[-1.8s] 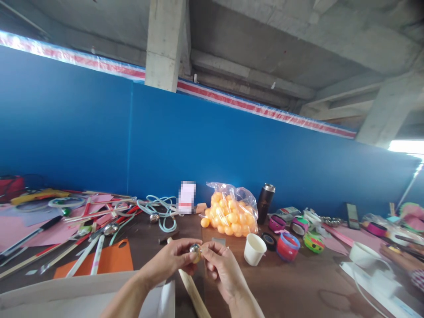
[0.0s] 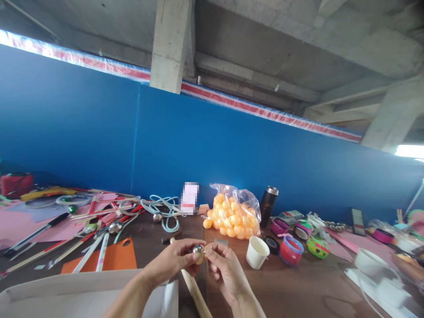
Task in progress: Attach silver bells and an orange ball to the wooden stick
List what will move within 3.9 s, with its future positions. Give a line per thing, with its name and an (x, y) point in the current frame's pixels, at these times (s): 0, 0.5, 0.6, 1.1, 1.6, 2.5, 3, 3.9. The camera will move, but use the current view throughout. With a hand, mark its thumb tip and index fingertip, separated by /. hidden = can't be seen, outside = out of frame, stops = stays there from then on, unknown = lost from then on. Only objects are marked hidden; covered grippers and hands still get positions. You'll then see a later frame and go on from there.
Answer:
orange ball with silver bells: (198, 254) (199, 256) (198, 256) (198, 256) (197, 257) (179, 227) (166, 221) (162, 222)
wooden-handled hammer: (191, 284) (191, 284) (191, 284) (191, 284) (191, 284) (191, 284) (189, 267) (188, 243)
left hand: (201, 256)/(209, 243) (203, 257)/(211, 243) (203, 257)/(211, 243) (202, 257)/(210, 242) (203, 260)/(211, 247) (180, 228)/(180, 223) (167, 223)/(165, 216) (164, 223)/(163, 216)
right hand: (208, 249)/(208, 254) (207, 250)/(207, 255) (207, 251)/(208, 256) (208, 251)/(208, 256) (205, 252)/(208, 258) (197, 297)/(197, 285) unknown

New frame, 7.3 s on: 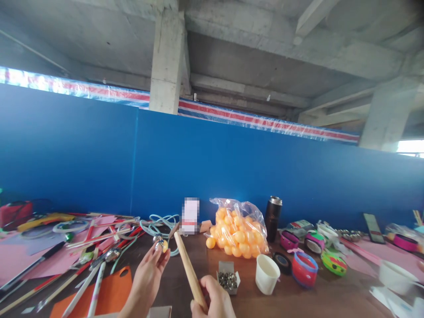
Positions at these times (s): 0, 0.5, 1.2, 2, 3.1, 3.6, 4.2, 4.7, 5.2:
orange ball with silver bells: (161, 245) (162, 244) (159, 245) (160, 247) (165, 249) (165, 248) (167, 251) (176, 252) (191, 261)
wooden-handled hammer: (189, 268) (186, 266) (187, 269) (187, 311) stops
left hand: (161, 248)/(162, 243) (163, 247)/(162, 239) (158, 248)/(159, 244) (159, 249)/(162, 248) (166, 252)/(166, 248) (167, 252)/(167, 249) (167, 251)/(167, 249) (175, 253)/(176, 248) (187, 260)/(191, 249)
right hand: (202, 305)/(199, 295) (200, 303)/(198, 294) (202, 303)/(200, 300) (236, 267)/(233, 272) (228, 277)/(227, 284) (228, 278)/(226, 285) (230, 273)/(227, 278) (223, 261)/(222, 269) (208, 269)/(208, 269)

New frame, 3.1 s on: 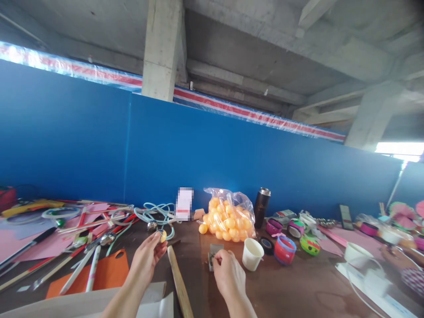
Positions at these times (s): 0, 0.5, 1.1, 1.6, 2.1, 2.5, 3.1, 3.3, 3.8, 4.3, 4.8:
orange ball with silver bells: (160, 233) (160, 232) (162, 235) (171, 236) (185, 243) (189, 249) (190, 252) (190, 252) (191, 251) (191, 253) (192, 255)
left hand: (161, 236)/(161, 233) (162, 236)/(161, 233) (162, 235)/(162, 233) (169, 237)/(171, 232) (182, 242)/(185, 233) (186, 247)/(191, 237) (187, 248)/(193, 239) (187, 248)/(193, 239) (188, 248)/(194, 240) (186, 249)/(194, 240) (189, 252)/(197, 243)
right hand: (219, 257)/(217, 263) (218, 258)/(216, 263) (220, 253)/(218, 258) (214, 243)/(214, 251) (201, 249)/(200, 250) (201, 250)/(198, 253) (205, 250)/(200, 249) (207, 249)/(206, 248) (211, 248)/(209, 245) (205, 250)/(205, 253) (200, 252)/(199, 255)

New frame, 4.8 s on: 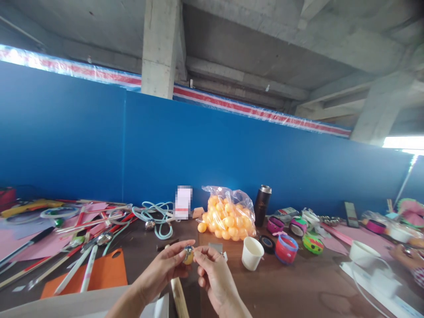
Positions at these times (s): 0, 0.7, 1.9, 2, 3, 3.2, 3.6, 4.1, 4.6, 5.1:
orange ball with silver bells: (189, 255) (189, 257) (189, 258) (189, 258) (189, 260) (189, 261) (189, 257) (178, 244) (176, 246) (162, 232)
wooden-handled hammer: (178, 289) (178, 289) (178, 289) (178, 289) (178, 289) (178, 289) (178, 289) (178, 289) (167, 282) (171, 268)
left hand: (186, 252)/(194, 242) (186, 253)/(195, 243) (187, 256)/(196, 244) (187, 256)/(196, 244) (189, 256)/(197, 246) (189, 257)/(197, 245) (187, 255)/(195, 242) (172, 242)/(180, 227) (175, 244)/(183, 229) (160, 232)/(161, 222)
right hand: (197, 252)/(196, 254) (198, 255)/(199, 258) (198, 257)/(200, 260) (198, 257)/(200, 260) (195, 256)/(197, 257) (195, 256)/(197, 258) (196, 254)/(197, 257) (185, 301)/(186, 290) (184, 304)/(185, 291) (192, 288)/(187, 281)

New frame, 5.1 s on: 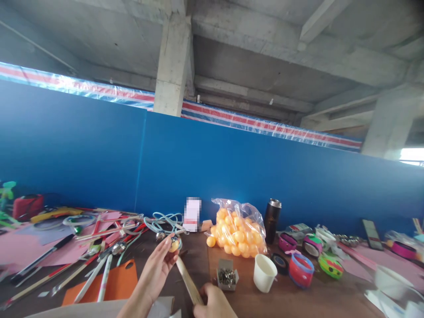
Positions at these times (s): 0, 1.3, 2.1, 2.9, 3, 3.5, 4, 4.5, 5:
orange ball with silver bells: (174, 244) (163, 242) stops
wooden-handled hammer: (188, 281) (186, 268) stops
left hand: (172, 244)/(173, 234) (160, 244)/(161, 238) (157, 244)/(159, 240) stops
right hand: (203, 308)/(198, 299) (204, 300)/(197, 285) (202, 301)/(196, 286) stops

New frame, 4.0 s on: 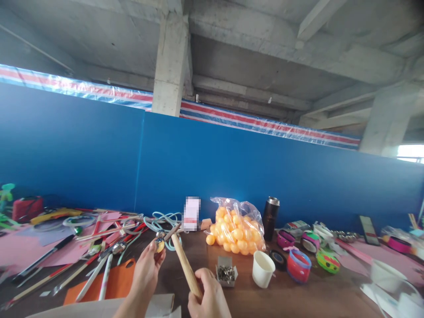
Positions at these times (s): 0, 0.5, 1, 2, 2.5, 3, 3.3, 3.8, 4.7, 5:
orange ball with silver bells: (160, 242) (161, 242) (162, 242) (157, 244) (160, 244) (161, 246) (162, 246) (162, 246) (186, 255) (190, 258)
wooden-handled hammer: (185, 265) (185, 266) (184, 265) (191, 269) (191, 296) stops
left hand: (156, 244)/(159, 241) (156, 244)/(158, 242) (157, 243)/(159, 240) (150, 243)/(157, 242) (156, 241)/(165, 237) (158, 243)/(166, 240) (159, 243)/(166, 241) (160, 242)/(168, 239) (184, 248)/(190, 246) (188, 251)/(194, 248)
right hand: (201, 299)/(195, 285) (202, 299)/(195, 285) (202, 297)/(195, 284) (205, 299)/(199, 292) (216, 272)/(212, 277) (234, 263)/(230, 266) (230, 270)/(227, 272) (230, 270)/(227, 273) (210, 263)/(210, 263) (207, 264)/(205, 264)

